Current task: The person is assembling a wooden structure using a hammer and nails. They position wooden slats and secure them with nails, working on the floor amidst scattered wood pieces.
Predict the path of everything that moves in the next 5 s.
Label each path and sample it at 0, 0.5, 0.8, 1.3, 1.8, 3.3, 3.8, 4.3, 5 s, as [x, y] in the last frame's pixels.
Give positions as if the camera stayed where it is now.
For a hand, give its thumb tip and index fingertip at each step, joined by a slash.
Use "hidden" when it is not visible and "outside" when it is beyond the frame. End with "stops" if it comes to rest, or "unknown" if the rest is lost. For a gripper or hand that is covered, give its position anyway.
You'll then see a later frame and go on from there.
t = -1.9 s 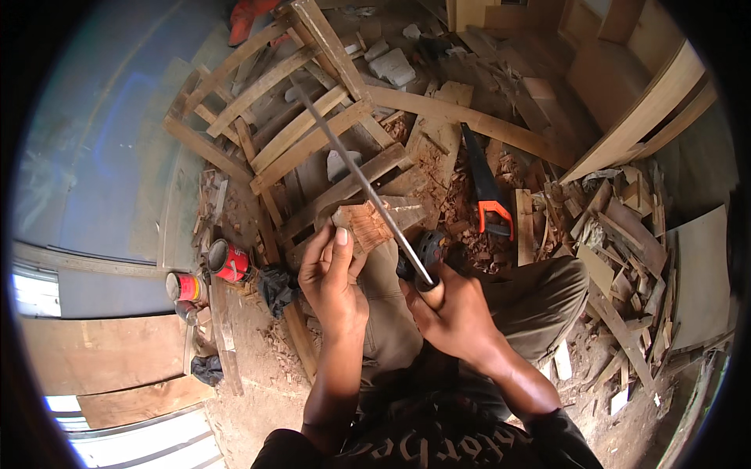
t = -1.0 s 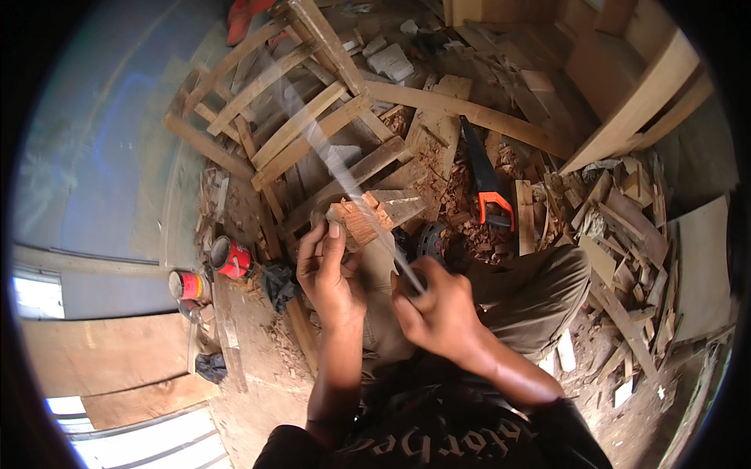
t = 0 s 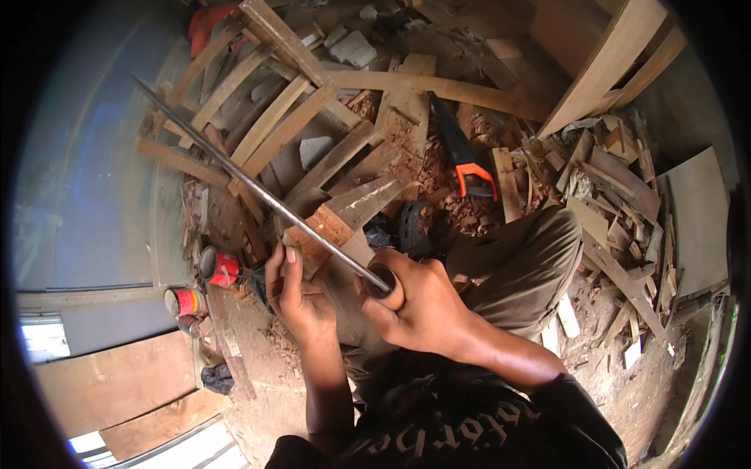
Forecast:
machete with wooden handle: [279, 208] [320, 236] [300, 229] [326, 231] [270, 211] [405, 180] [443, 185] [437, 185] [430, 185]
dark weathered wooden slat: [352, 209] [354, 209] [352, 209] [350, 209] [354, 210] [328, 210] [316, 185] [307, 177] [418, 123]
left hand: [289, 256]/[283, 241] [293, 256]/[286, 246] [292, 256]/[287, 248] [288, 249]/[283, 246] [300, 261]/[292, 257] [254, 251]/[252, 232] [223, 202]/[228, 185] [276, 180]/[288, 157] [314, 139]/[322, 130]
right hand: [370, 298]/[376, 282] [377, 294]/[385, 281] [369, 299]/[375, 283] [381, 290]/[389, 280] [376, 300]/[381, 285] [394, 245]/[402, 264] [432, 218]/[437, 211] [327, 218]/[324, 171] [427, 68]/[450, 80]

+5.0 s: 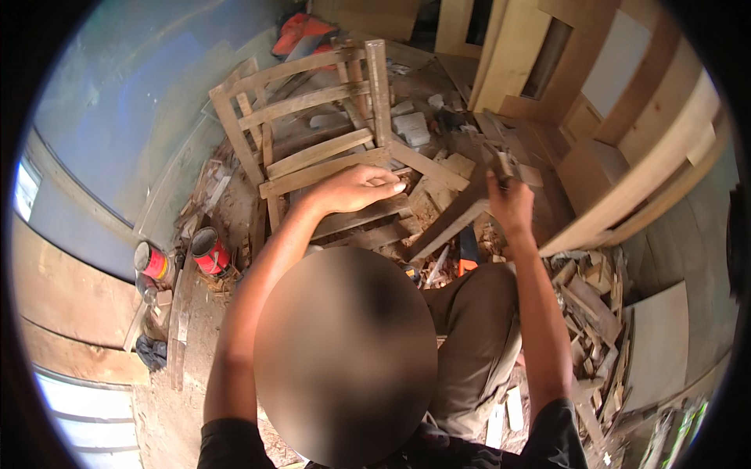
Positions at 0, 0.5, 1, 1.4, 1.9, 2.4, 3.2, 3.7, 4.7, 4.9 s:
dark weathered wooden slat: [464, 211] [393, 172] [337, 194] [337, 208] [335, 212] [338, 206] [338, 203] [329, 246] [374, 193] [352, 193]
left hand: [401, 187]/[397, 183] [294, 204]/[310, 212] [267, 207]/[263, 205] [259, 230]/[255, 235] [258, 241]/[249, 243] [260, 231]/[256, 236] [256, 237]/[255, 238] [227, 222]/[232, 216] [289, 219]/[295, 219] [266, 217]/[267, 217]
right hand: [488, 174]/[497, 188] [503, 109]/[503, 113] [421, 172]/[417, 176] [420, 185]/[424, 190] [416, 190]/[418, 193] [407, 182]/[409, 186] [403, 178]/[407, 181] [411, 224]/[415, 214] [392, 179]/[391, 182] [371, 184]/[372, 187]

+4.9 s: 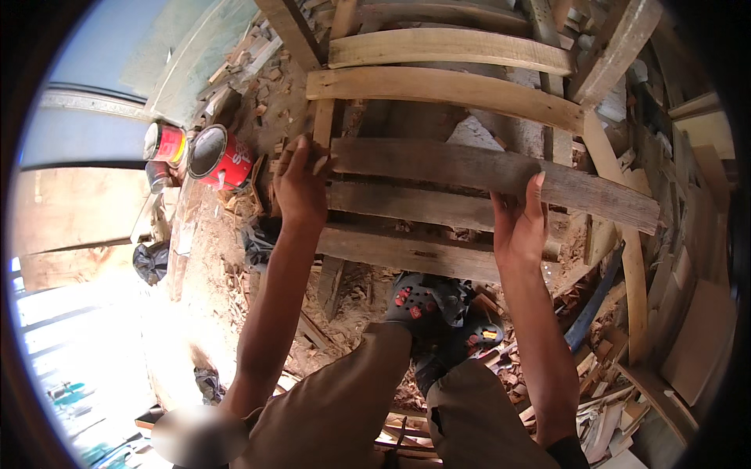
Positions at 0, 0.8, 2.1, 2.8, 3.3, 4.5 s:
dark weathered wooden slat: [495, 171] [446, 164] [448, 174] [437, 171] [446, 173] [444, 154]
left hand: [305, 145]/[310, 140] [310, 148]/[312, 145] [287, 166]/[291, 160] [293, 166]/[300, 158] [296, 177]/[291, 163] [297, 154]/[302, 152]
right hand: [541, 179]/[531, 166] [582, 197]/[600, 191] [570, 197]/[574, 192] [579, 200]/[581, 200] [572, 219]/[581, 212] [586, 191]/[582, 188]

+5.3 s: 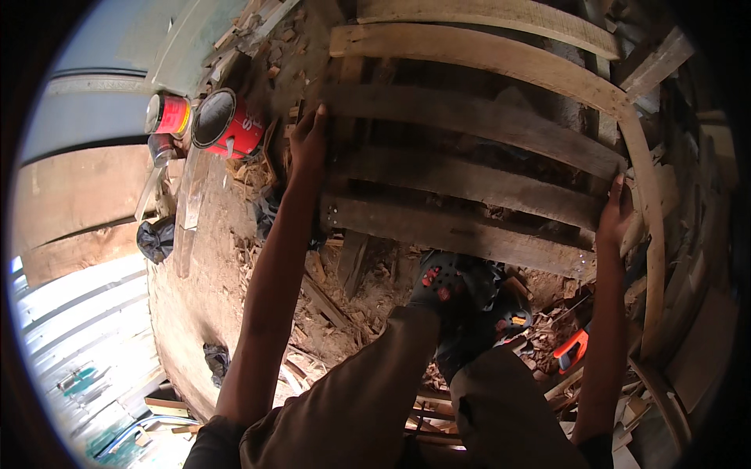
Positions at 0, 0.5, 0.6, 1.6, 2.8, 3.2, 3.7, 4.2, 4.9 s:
left hand: [323, 105]/[324, 104] [321, 110]/[326, 108] [320, 110]/[327, 107] [324, 119]/[327, 112] [312, 79]/[305, 94] [317, 83]/[310, 97] [338, 76]/[322, 87] [319, 79]/[313, 93] [319, 79]/[312, 94]
right hand: [620, 176]/[617, 175] [613, 175]/[609, 176] [614, 171]/[607, 174] [620, 169]/[617, 172] [610, 141]/[612, 148] [612, 144]/[616, 147] [620, 148]/[621, 144] [613, 144]/[614, 154] [614, 140]/[618, 146]

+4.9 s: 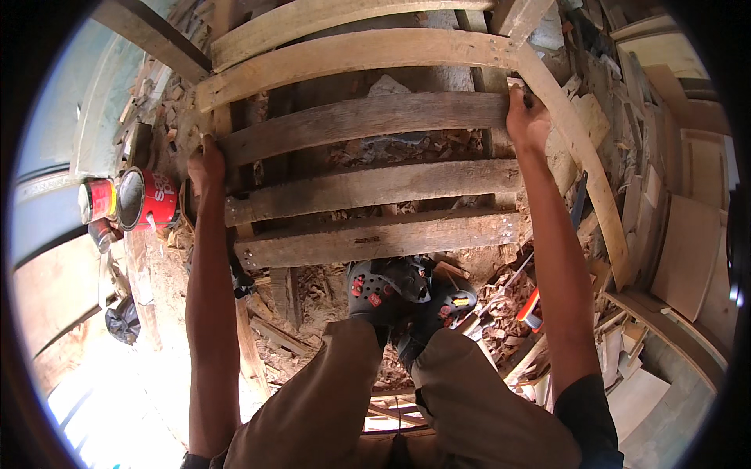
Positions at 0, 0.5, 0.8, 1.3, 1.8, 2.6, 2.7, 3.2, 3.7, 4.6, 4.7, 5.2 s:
left hand: [207, 133]/[208, 147] [208, 137]/[209, 152] [209, 137]/[210, 147] [212, 142]/[212, 148] [214, 129]/[213, 143] [205, 131]/[204, 142] [205, 131]/[205, 141] [217, 126]/[201, 119] [312, 127]/[277, 105] [323, 155]/[282, 115] [322, 154]/[279, 115] [287, 172]/[246, 144]
right hand: [512, 88]/[521, 93] [510, 89]/[516, 91] [510, 92]/[517, 94] [515, 91]/[524, 88] [518, 93]/[529, 93] [502, 82]/[515, 84] [504, 85]/[517, 88] [505, 74]/[533, 70] [420, 113]/[440, 91] [421, 142]/[457, 93] [422, 139]/[455, 90] [446, 134]/[476, 90]

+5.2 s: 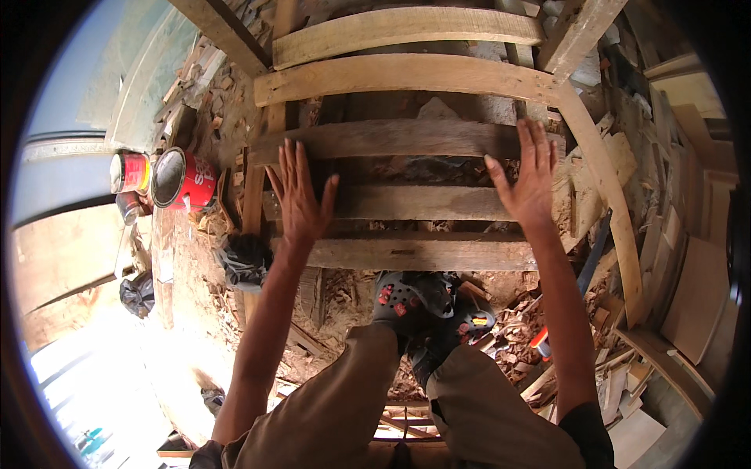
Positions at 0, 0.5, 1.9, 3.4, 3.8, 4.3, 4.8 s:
left hand: [334, 176]/[299, 143] [286, 139]/[250, 130] [257, 139]/[256, 135] [235, 136]/[245, 145] [216, 139]/[234, 138] [259, 105]/[257, 117] [255, 109]/[251, 109]
right hand: [489, 160]/[520, 122] [554, 138]/[567, 135] [562, 139]/[555, 144] [566, 145]/[564, 146] [561, 131]/[574, 132] [560, 109]/[566, 108] [562, 107]/[565, 108]

